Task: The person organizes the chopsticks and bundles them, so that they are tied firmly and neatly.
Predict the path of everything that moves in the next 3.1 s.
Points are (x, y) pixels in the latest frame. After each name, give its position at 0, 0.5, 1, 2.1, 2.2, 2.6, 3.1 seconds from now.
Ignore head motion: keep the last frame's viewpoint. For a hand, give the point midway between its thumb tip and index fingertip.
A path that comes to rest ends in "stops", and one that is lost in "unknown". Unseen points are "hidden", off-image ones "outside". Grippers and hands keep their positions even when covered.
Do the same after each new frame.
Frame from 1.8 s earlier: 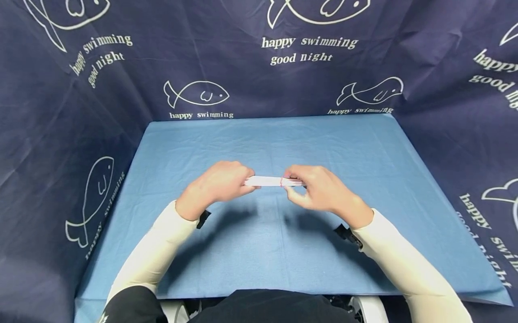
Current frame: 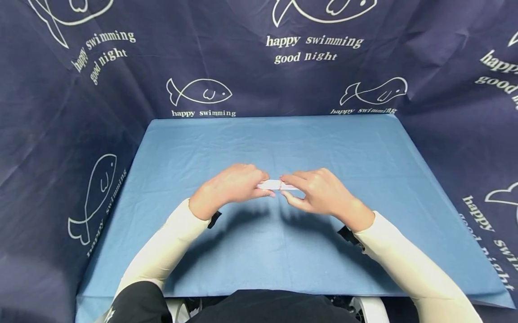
bundle of white chopsticks: (271, 185) (272, 187) (274, 183) (272, 175) (271, 175) (267, 178) (264, 176)
red rubber band: (281, 185) (278, 187) (272, 183) (272, 175) (272, 175) (266, 177) (261, 176)
left hand: (270, 196) (273, 195) (267, 192) (256, 173) (256, 170) (252, 182) (247, 180)
right hand: (288, 188) (281, 188) (301, 192) (301, 182) (300, 182) (300, 179) (291, 179)

